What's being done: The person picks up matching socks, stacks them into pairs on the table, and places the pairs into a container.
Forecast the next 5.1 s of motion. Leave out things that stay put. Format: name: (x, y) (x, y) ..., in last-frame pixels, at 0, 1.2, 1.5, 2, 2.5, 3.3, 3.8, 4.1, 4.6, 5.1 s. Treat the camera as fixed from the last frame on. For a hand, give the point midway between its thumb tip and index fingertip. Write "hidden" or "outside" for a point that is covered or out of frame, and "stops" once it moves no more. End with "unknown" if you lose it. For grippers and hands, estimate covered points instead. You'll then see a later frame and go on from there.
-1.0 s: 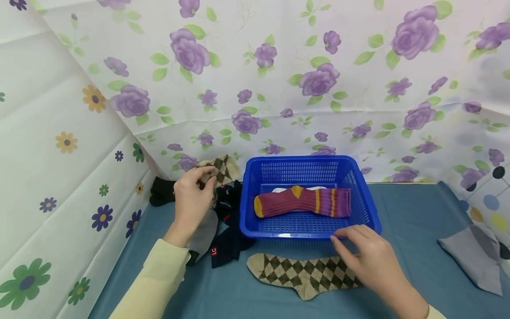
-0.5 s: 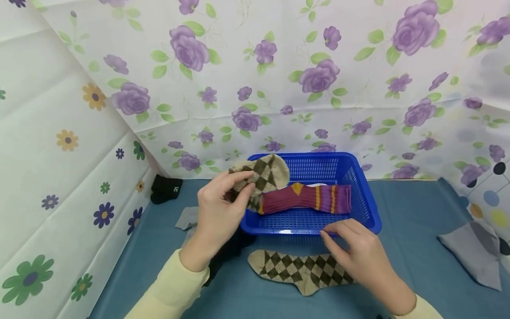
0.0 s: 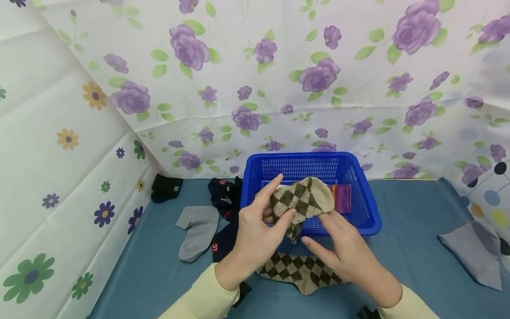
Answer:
beige argyle sock: (301, 200) (313, 221) (312, 223) (309, 207) (300, 212) (309, 218) (308, 223) (302, 229) (303, 240) (306, 249)
left hand: (285, 194) (301, 209) (300, 211) (297, 202) (292, 210) (262, 206) (259, 207) (258, 212) (247, 214) (247, 220)
right hand: (301, 222) (318, 216) (320, 209) (302, 229) (314, 219) (336, 210) (337, 225) (336, 230) (352, 246) (363, 247)

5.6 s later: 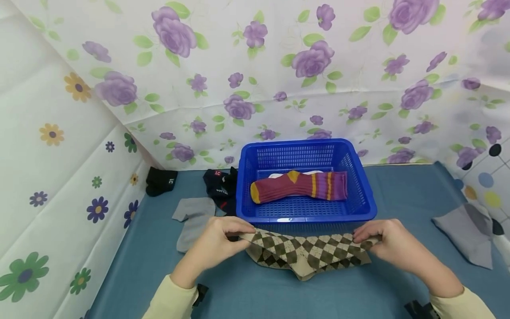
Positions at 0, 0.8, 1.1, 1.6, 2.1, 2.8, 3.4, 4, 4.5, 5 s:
left hand: (251, 234) (258, 240) (258, 239) (253, 239) (254, 243) (266, 245) (266, 252) (252, 240) stops
right hand: (359, 241) (344, 246) (344, 242) (350, 241) (348, 247) (342, 246) (340, 253) (347, 243) (346, 239) (345, 245)

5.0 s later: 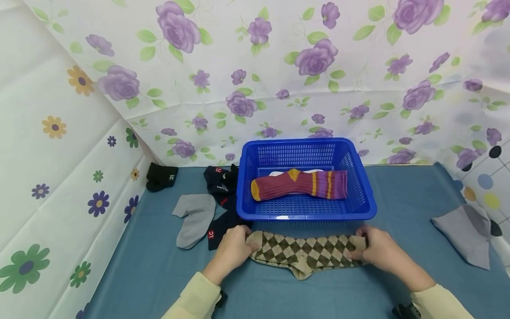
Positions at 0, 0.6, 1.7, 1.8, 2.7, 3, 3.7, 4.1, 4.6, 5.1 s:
beige argyle sock: (304, 253) (305, 260) (305, 197) (304, 188) (299, 182) stops
beige argyle sock: hidden hidden (305, 203) (302, 197) (298, 191) (297, 191) (297, 192) (297, 192) hidden hidden
left hand: (254, 239) (254, 244) (249, 189) (250, 182) (256, 169) (257, 167) (264, 177) (263, 180) (262, 159) (256, 174)
right hand: (344, 244) (345, 255) (355, 191) (350, 181) (331, 171) (331, 170) (328, 175) (329, 183) (325, 172) (314, 191)

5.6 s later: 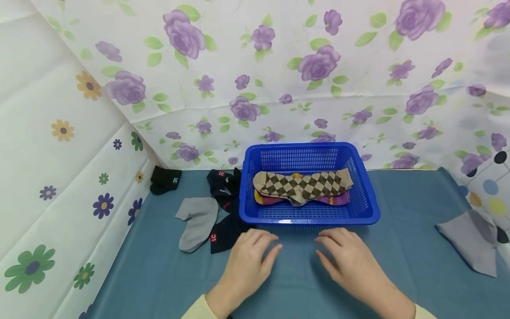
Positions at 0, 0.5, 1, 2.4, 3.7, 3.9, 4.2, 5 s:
gray sock: (471, 238) (471, 238) (471, 238) (343, 252) (301, 246) (303, 244) (307, 247) (303, 249)
left hand: (276, 239) (273, 247) (270, 245) (279, 249) (283, 234) (277, 231) (268, 240) (260, 243)
right hand: (311, 245) (324, 250) (395, 215) (345, 242) (318, 238) (321, 240) (330, 245) (333, 254)

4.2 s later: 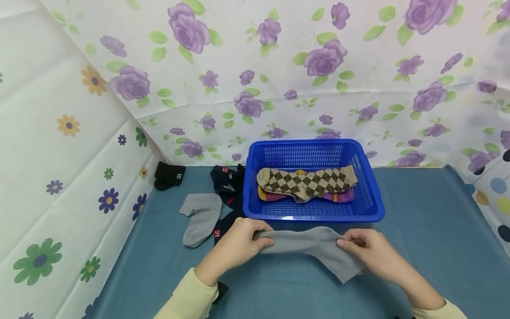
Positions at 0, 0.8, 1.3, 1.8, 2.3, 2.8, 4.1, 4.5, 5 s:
gray sock: (312, 244) (308, 246) (312, 248) (311, 251) (309, 253) (308, 253) (318, 260) stops
left hand: (272, 237) (264, 240) (267, 241) (266, 248) (271, 247) (271, 247) (210, 192) (209, 197) (209, 206)
right hand: (334, 242) (337, 251) (338, 257) (334, 261) (329, 251) (331, 252) (333, 242) stops

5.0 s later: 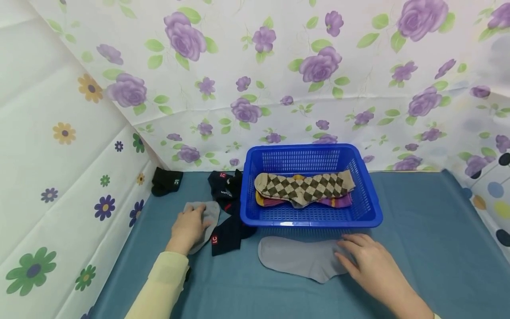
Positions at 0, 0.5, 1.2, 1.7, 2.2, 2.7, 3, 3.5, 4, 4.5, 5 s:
gray sock: (208, 219) (206, 220) (288, 239) (310, 245) (309, 248) (309, 251) (311, 244) (307, 245) (308, 260) (312, 258) (310, 255)
left hand: (207, 212) (200, 204) (275, 223) (295, 232) (296, 224) (306, 241) (302, 241) (273, 237) (265, 247) (265, 248) (263, 243)
right hand: (331, 248) (329, 247) (314, 225) (304, 223) (309, 218) (302, 232) (308, 224) (330, 226) (334, 242) (336, 241) (337, 237)

